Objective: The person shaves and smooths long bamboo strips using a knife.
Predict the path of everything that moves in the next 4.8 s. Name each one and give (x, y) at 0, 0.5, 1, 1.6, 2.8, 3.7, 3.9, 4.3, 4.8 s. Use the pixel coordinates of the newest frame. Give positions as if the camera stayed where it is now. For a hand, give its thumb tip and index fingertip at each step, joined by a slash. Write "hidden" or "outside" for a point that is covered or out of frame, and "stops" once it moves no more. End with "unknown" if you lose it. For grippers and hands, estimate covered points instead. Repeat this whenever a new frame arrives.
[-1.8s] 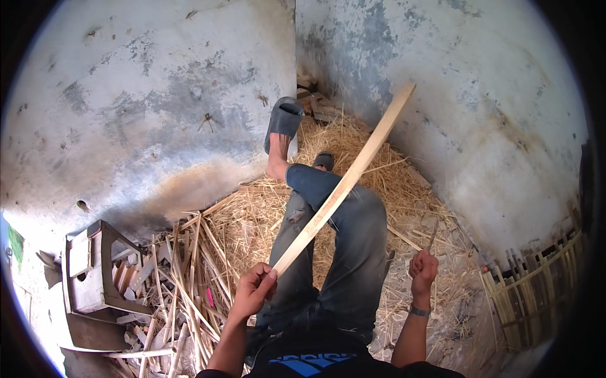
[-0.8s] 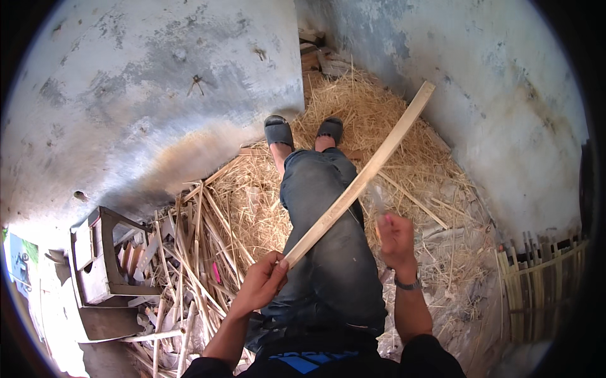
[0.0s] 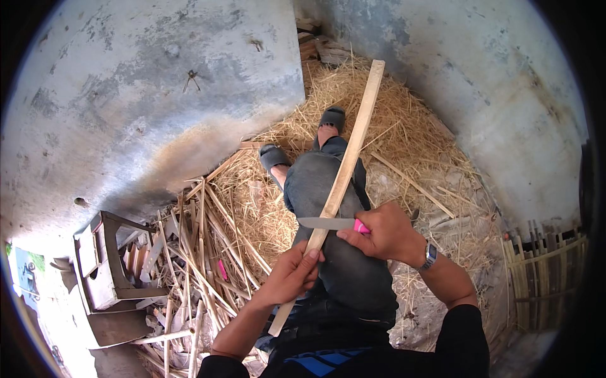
long flat bamboo strip: (335, 198) (331, 196) (326, 202) (326, 204) (329, 208) (321, 200) (317, 210) (306, 224) (324, 218)
knife with pink handle: (345, 224) (340, 223) (364, 170) (350, 179) (430, 88) (339, 189) (343, 182) (374, 126) (373, 122)
left hand: (314, 250)/(320, 260) (306, 246)/(313, 263) (303, 249)/(304, 270) (305, 250)/(307, 270) (306, 263)/(309, 276) (308, 251)/(310, 264) (304, 261)/(306, 274) (286, 282)/(287, 294) (296, 278)/(297, 287)
right hand: (340, 236)/(369, 233) (336, 238)/(363, 238) (357, 186)/(378, 196) (350, 190)/(375, 190) (424, 90)/(433, 115) (333, 200)/(363, 200) (337, 191)/(365, 192) (383, 123)/(396, 143) (378, 126)/(390, 149)

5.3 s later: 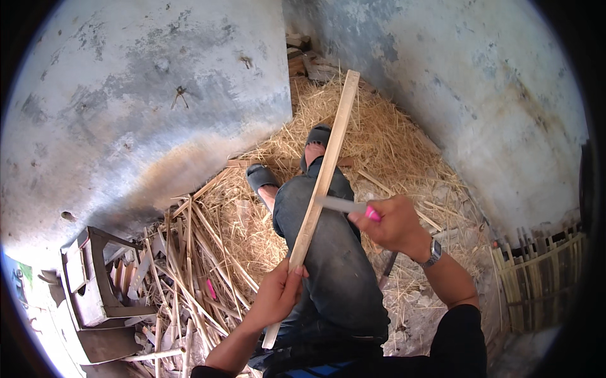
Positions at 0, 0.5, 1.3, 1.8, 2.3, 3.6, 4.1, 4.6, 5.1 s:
long flat bamboo strip: (314, 209) (308, 217) (314, 227) (313, 237) (312, 236) (317, 238) (318, 230) (318, 230) (317, 235)
knife with pink handle: (358, 208) (361, 188) (371, 201) (419, 126) (364, 185) (367, 106) (338, 237) (351, 174) (356, 164)
left hand: (299, 269)/(305, 277) (295, 274)/(299, 285) (296, 287)/(299, 297) (293, 293)/(293, 305) (292, 294)/(293, 305) (297, 292)/(296, 303) (291, 277)/(291, 299) stops
right hand: (354, 215)/(374, 221) (360, 191)/(385, 199) (366, 213)/(392, 218) (412, 136)/(419, 158) (357, 198)/(378, 203) (368, 103)/(383, 129) (331, 245)/(357, 241) (344, 188)/(365, 204) (343, 181)/(366, 194)

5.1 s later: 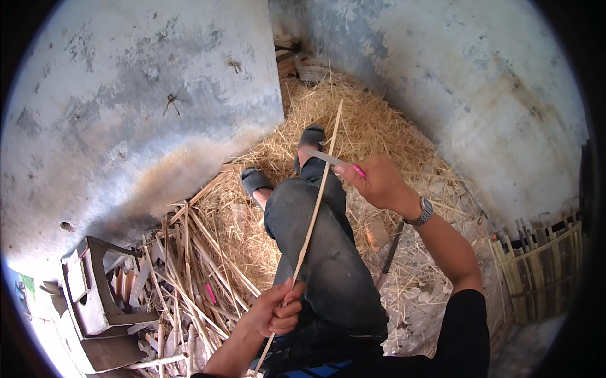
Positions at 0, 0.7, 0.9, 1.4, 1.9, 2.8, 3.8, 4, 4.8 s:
knife with pink handle: (345, 164) (313, 237) (357, 122) (351, 112) (352, 143) (351, 165) (317, 250) (324, 243) (328, 180)
left hand: (286, 276)/(283, 299) (282, 281)/(279, 303) (281, 284)/(278, 306) (281, 290)/(276, 310) (280, 292)/(277, 314) (282, 288)/(278, 310) (285, 271)/(276, 291) (286, 273)/(279, 294) (287, 326)/(290, 311)
right hand: (331, 182)/(356, 194) (317, 228)/(347, 226) (344, 140)/(364, 156) (348, 113)/(376, 135) (350, 149)/(363, 163) (340, 193)/(360, 199) (317, 265)/(348, 258) (325, 256)/(355, 253) (337, 181)/(345, 189)

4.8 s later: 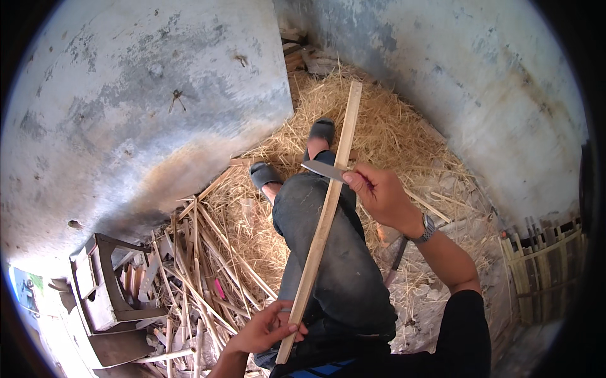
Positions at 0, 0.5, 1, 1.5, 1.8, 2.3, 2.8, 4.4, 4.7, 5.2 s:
long flat bamboo strip: (324, 223) (327, 218) (328, 214) (331, 215) (332, 215) (332, 213) (332, 203) (328, 202) (328, 197) (322, 206)
knife with pink handle: (339, 175) (346, 152) (344, 189) (336, 213) (338, 209) (349, 175) (368, 176) (347, 138) (330, 224) (357, 119)
left hand: (295, 324)/(299, 309) (292, 307)/(304, 312) (296, 304)/(308, 310) (299, 301)/(307, 305) (302, 300)/(307, 302) (302, 296)/(309, 300) (301, 289)/(307, 292) (305, 292)/(308, 293) (303, 286)/(309, 290) (286, 293)/(300, 304)
right hand: (348, 176)/(357, 184) (352, 155)/(362, 166) (348, 191)/(366, 198) (346, 205)/(367, 210) (345, 206)/(364, 213) (351, 184)/(362, 193) (359, 188)/(375, 196) (353, 141)/(359, 156) (337, 216)/(348, 226) (364, 121)/(367, 137)

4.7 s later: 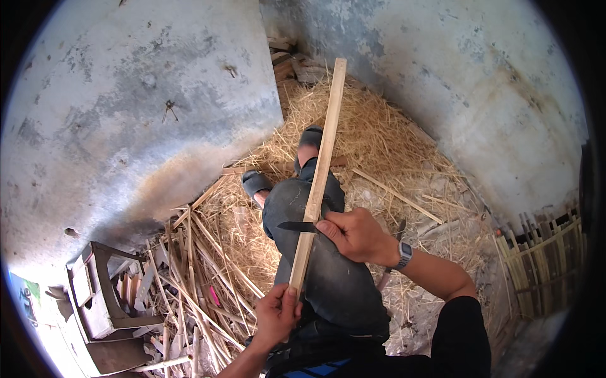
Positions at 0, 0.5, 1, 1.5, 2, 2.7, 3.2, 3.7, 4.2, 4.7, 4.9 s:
long flat bamboo strip: (314, 202) (308, 210) (301, 215) (302, 212) (307, 212) (305, 209) (310, 220) (311, 221) (310, 223) (316, 217) (316, 218)
knife with pink handle: (316, 228) (339, 125) (326, 134) (319, 212) (330, 180) (341, 225) (345, 131) (352, 84) (325, 149) (339, 156) (355, 96)
left hand: (293, 290)/(300, 293) (276, 296)/(290, 307) (273, 299)/(285, 308) (276, 302)/(278, 307) (274, 299)/(287, 309) (273, 290)/(287, 301) (268, 306)/(275, 314) (268, 305)/(278, 312) (272, 304)/(290, 307) stops
right hand: (322, 219)/(334, 229) (346, 127)/(350, 142) (333, 133)/(342, 149) (324, 209)/(337, 222) (322, 197)/(329, 210) (328, 259)/(335, 251) (319, 151)/(341, 139) (357, 87)/(367, 96) (332, 147)/(345, 161) (345, 160)/(356, 174) (362, 100)/(369, 114)

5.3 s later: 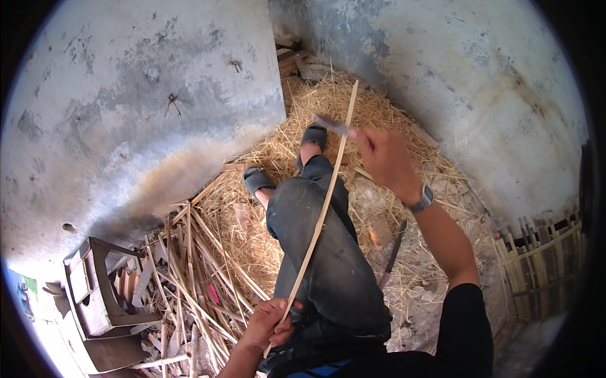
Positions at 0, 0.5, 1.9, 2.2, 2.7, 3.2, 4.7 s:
long flat bamboo strip: (322, 218) (328, 213) (316, 218) (317, 214) (331, 207) (330, 211) (331, 205)
knife with pink handle: (347, 131) (350, 145) (366, 105) (369, 74) (356, 187) (344, 208) (338, 223)
left hand: (282, 300)/(300, 307) (286, 294)/(302, 301) (280, 297)/(298, 300) (279, 297)/(297, 299) (297, 295)/(308, 293) (297, 295)/(309, 295) (294, 289)/(295, 286)
right hand: (354, 134)/(366, 150) (358, 149)/(369, 162) (343, 118)/(370, 133) (348, 83)/(375, 100) (340, 210)/(357, 210) (336, 223)/(342, 221) (332, 234)/(351, 237)

